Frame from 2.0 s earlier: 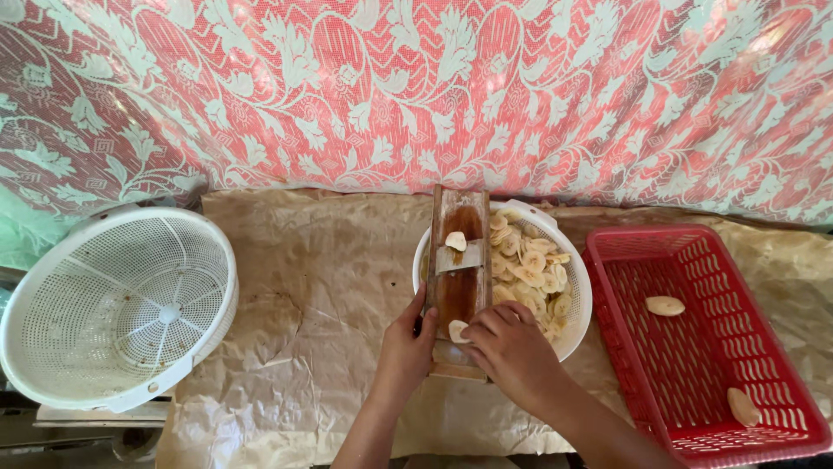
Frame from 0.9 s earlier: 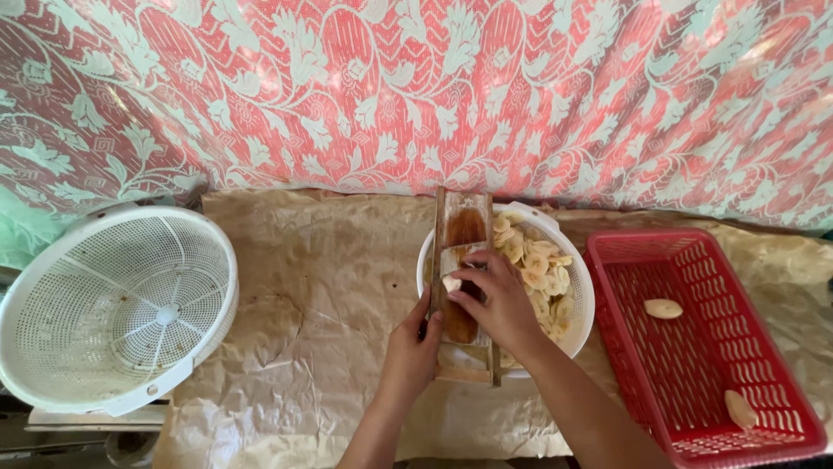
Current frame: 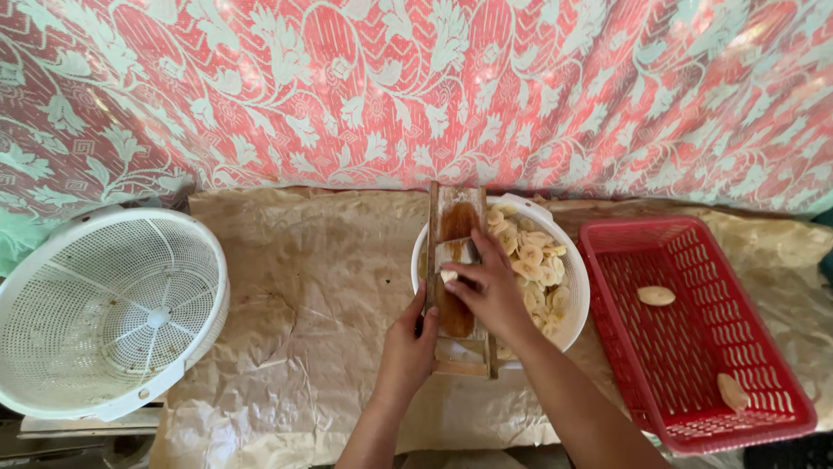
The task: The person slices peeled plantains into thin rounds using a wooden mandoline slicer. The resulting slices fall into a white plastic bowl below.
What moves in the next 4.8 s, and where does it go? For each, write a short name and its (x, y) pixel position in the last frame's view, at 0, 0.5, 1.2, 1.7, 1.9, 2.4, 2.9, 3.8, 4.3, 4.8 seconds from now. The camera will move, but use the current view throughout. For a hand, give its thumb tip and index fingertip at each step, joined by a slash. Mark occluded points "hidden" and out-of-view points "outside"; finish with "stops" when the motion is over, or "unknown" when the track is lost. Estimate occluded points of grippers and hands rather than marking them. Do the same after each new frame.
small peeled plantain stub: (450, 274) (449, 257) (452, 255) (454, 250) (448, 260) (451, 253) (446, 272) (464, 268) (464, 266) (464, 249)
right hand: (450, 286)/(447, 265) (446, 266)/(444, 240) (450, 264)/(447, 241) (451, 257)/(449, 234) (447, 265)/(444, 243) (450, 256)/(448, 237) (448, 280)/(442, 255) (465, 274)/(467, 260) (465, 270)/(466, 258) (465, 249)/(470, 243)

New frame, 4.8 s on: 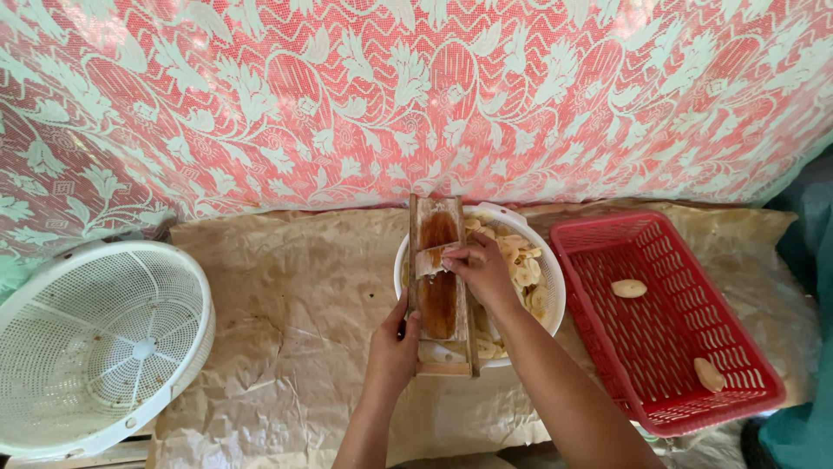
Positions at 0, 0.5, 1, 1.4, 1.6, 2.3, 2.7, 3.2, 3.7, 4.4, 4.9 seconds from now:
pale peeled plantain: (629, 288) (629, 288) (629, 288) (636, 280) (633, 253) (417, 234) (437, 306) (425, 262) (422, 211) (426, 236) (425, 203)
right hand: (447, 262)/(452, 256) (447, 264)/(453, 259) (577, 215)/(577, 211) (628, 276)/(630, 279) (631, 240)/(621, 243) (423, 259)/(422, 230) (446, 330)/(439, 294) (434, 293)/(431, 265) (424, 235)/(424, 212) (435, 262)/(431, 237) (426, 225)/(425, 204)

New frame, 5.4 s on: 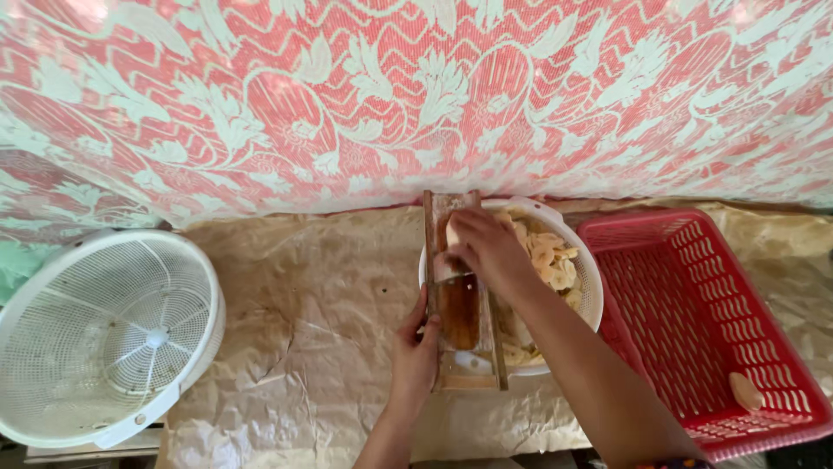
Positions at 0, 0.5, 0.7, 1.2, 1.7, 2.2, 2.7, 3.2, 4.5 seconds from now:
pale peeled plantain: (454, 234) (449, 282) (446, 227) (449, 239) (446, 282) (461, 342) (455, 297) (453, 252) (468, 279)
right hand: (455, 249)/(454, 220) (460, 309)/(450, 273) (447, 239)/(442, 212) (454, 256)/(444, 228) (454, 298)/(443, 266) (469, 356)/(458, 323) (458, 304)/(448, 270) (449, 257)/(440, 229) (454, 269)/(450, 238)

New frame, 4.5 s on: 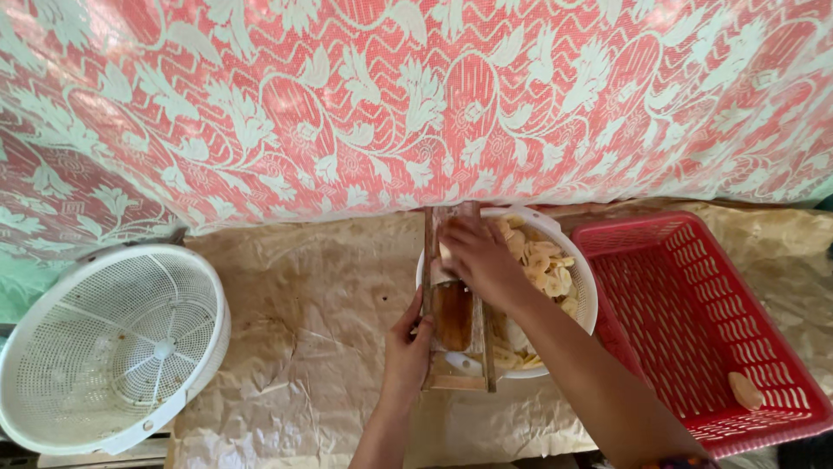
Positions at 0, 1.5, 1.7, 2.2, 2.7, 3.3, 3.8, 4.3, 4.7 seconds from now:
wooden mandoline slicer: (457, 297) (460, 317) (460, 323) (418, 311) (428, 328) (446, 310) stops
white plastic bowl of plantain slices: (508, 292) (508, 292) (508, 292) (506, 304) (504, 310) (509, 292) stops
pale peeled plantain: (446, 249) (463, 317) (469, 394) (455, 414) (455, 414) (457, 397) (437, 328) (444, 361) (447, 283)
left hand: (430, 319)/(422, 290) (431, 339)/(423, 308) (430, 342)/(425, 311) (382, 339)/(385, 309) (404, 368)/(394, 338) (425, 339)/(412, 307) (425, 328)/(413, 297) stops
right hand: (447, 266)/(442, 237) (449, 286)/(443, 253) (461, 355)/(450, 322) (585, 353)/(583, 311) (519, 415)/(521, 379) (455, 346)/(439, 317) (448, 312)/(433, 286) (452, 337)/(438, 313) (446, 267)/(437, 244)

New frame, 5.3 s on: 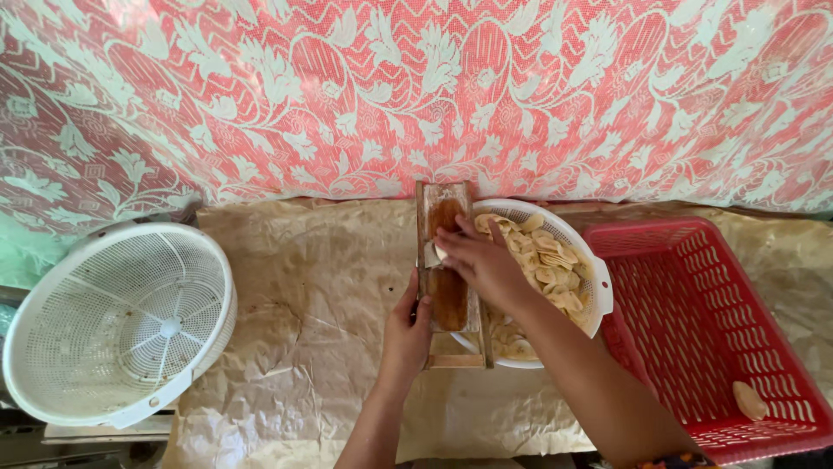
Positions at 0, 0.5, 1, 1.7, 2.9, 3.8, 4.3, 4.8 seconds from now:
wooden mandoline slicer: (449, 275) (450, 274) (448, 268) (449, 272) (451, 270) (483, 263) (483, 266) (477, 275)
pale peeled plantain: (441, 249) (440, 278) (446, 229) (439, 237) (439, 239) (472, 250) (477, 279) (471, 283)
left hand: (428, 299)/(416, 270) (426, 296)/(417, 269) (425, 292)/(415, 266) (426, 297)/(414, 270) (427, 294)/(416, 267) (457, 292)/(448, 258) (461, 293)/(451, 260) (448, 300)/(444, 272)
right hand: (446, 267)/(436, 241) (446, 298)/(434, 282) (445, 240)/(438, 226) (441, 244)/(433, 234) (440, 248)/(436, 238) (483, 273)/(478, 247) (486, 290)/(485, 270) (518, 257)/(514, 235)

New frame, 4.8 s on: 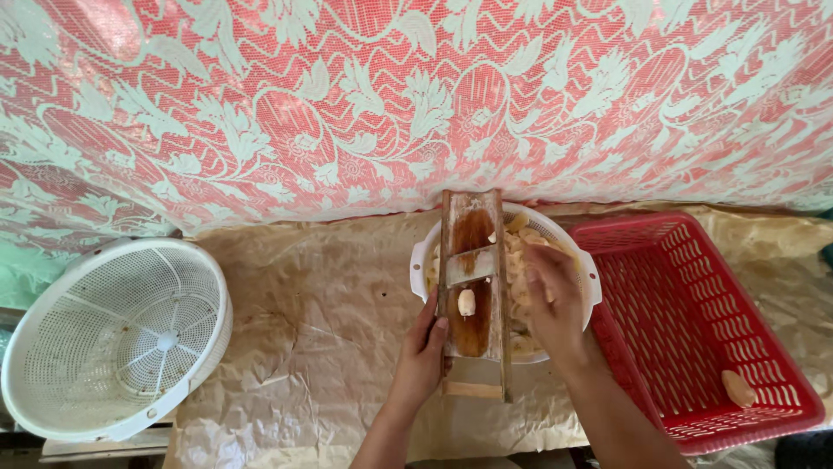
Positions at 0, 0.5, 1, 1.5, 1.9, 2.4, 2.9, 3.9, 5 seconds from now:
wooden mandoline slicer: (472, 293) (461, 291) (461, 291) (461, 294) (460, 293) (461, 291) (460, 294) (462, 305) (434, 299)
pale peeled plantain: (466, 302) (455, 299) (459, 286) (463, 258) (459, 283) (456, 282) (458, 264) hidden hidden
tan peeled plantain: (738, 388) (738, 388) (738, 388) (738, 388) (738, 388) (738, 388) (738, 388) (738, 388) (766, 368)
left hand: (443, 322)/(438, 291) (439, 318)/(427, 286) (438, 319)/(426, 288) (439, 317)/(426, 285) (438, 318)/(426, 287) (438, 315)/(427, 285) (437, 318)/(426, 289) (432, 331)/(427, 300) (406, 326)/(400, 296)
right hand: (515, 279)/(510, 255) (458, 311)/(454, 294) (462, 296)/(459, 280) (465, 266)/(463, 250) (464, 289)/(459, 272) (459, 290)/(459, 275) (460, 267)/(465, 256) (474, 227)/(474, 217) (728, 380)/(738, 368)

